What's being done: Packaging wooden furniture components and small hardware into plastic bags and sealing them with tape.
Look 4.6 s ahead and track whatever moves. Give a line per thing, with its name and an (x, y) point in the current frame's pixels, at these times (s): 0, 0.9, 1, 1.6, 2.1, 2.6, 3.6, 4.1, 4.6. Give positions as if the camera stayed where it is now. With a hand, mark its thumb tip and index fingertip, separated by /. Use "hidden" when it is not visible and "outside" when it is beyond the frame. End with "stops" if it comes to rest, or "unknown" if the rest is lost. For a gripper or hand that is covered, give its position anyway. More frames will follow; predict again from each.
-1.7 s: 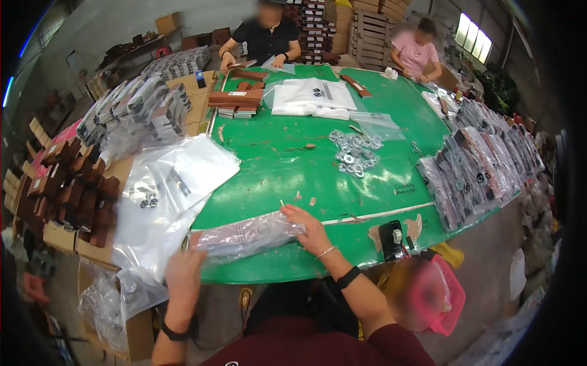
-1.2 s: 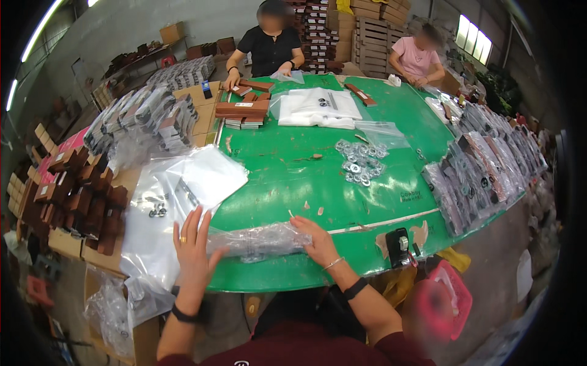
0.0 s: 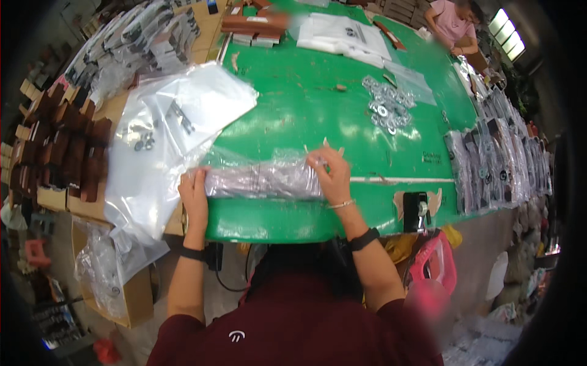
brown wooden boards in clear plastic bag: (263, 179) (262, 182) (269, 181) (254, 183) (257, 181) (255, 178) (262, 174) (268, 180) (279, 203)
left hand: (200, 172)/(204, 171) (212, 172)/(198, 159) (225, 168)/(200, 147) (295, 162)/(290, 153) (296, 154)/(291, 157) (284, 149)/(276, 154) (291, 150)/(281, 155) (308, 161)/(300, 161) (320, 195)/(314, 193)
right hand: (311, 162)/(312, 157) (310, 155)/(311, 156) (311, 155)/(312, 157) (302, 157)/(305, 157) (304, 152)/(306, 156) (294, 148)/(299, 151) (303, 145)/(306, 149) (321, 160)/(322, 161) (330, 190)/(327, 187)

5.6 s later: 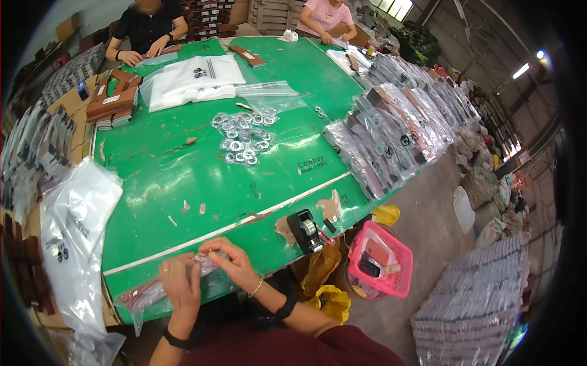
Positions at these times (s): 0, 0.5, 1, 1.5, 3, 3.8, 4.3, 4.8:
brown wooden boards in clear plastic bag: (171, 282) (168, 282) (167, 280) (166, 280) (242, 252) (244, 261) stops
left hand: (196, 266)/(192, 267) (194, 263)/(195, 258) (204, 276)/(203, 261) (201, 278)/(200, 263) (270, 247)/(278, 236) (273, 255)/(285, 245) (279, 260)/(288, 255) (283, 262)/(290, 258)
right hand: (210, 257)/(203, 251) (209, 251)/(201, 249) (210, 245)/(202, 243) (208, 244)/(201, 243) (317, 246)/(324, 236) (303, 252)/(305, 251) (291, 235)/(297, 233) (297, 244)/(305, 232)

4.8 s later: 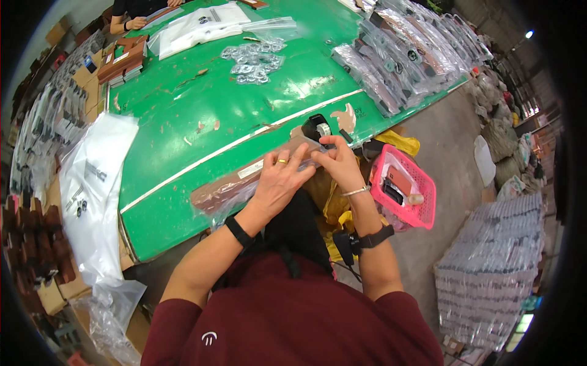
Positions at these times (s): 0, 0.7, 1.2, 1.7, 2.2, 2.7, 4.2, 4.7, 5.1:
brown wooden boards in clear plastic bag: (257, 174) (262, 168) (229, 179) (221, 182) (224, 184) (211, 181) (230, 164) stops
left hand: (299, 173)/(307, 167) (295, 152)/(299, 135) (269, 172)/(268, 149) (265, 173)/(259, 149) (204, 237)/(152, 202) (163, 197)/(166, 185) (211, 222)/(210, 218) (208, 218)/(199, 203) (204, 215)/(197, 201)
right hand: (312, 153)/(321, 143) (313, 150)/(323, 132) (285, 164)/(293, 141) (267, 180)/(259, 134) (268, 180)/(253, 139) (268, 170)/(250, 133) (325, 154)/(341, 132) (330, 142)/(341, 128) (348, 165)/(349, 157)

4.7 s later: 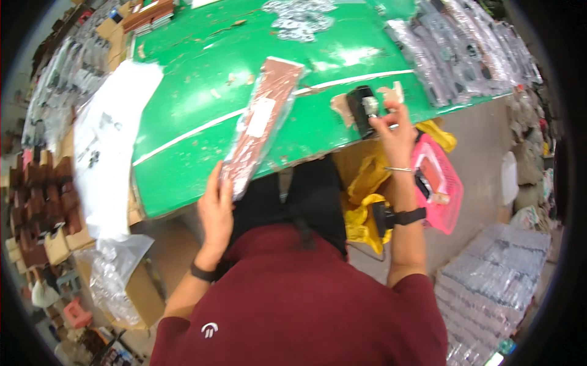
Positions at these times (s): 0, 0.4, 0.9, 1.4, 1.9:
left hand: (227, 181)/(219, 164) (223, 178)/(217, 162) (227, 177)/(219, 159) (236, 178)/(210, 154) (242, 180)/(227, 155)
right hand: (371, 121)/(385, 108) (386, 150)/(387, 141) (371, 148)/(372, 150) (237, 172)/(243, 172) (239, 164)/(251, 165)

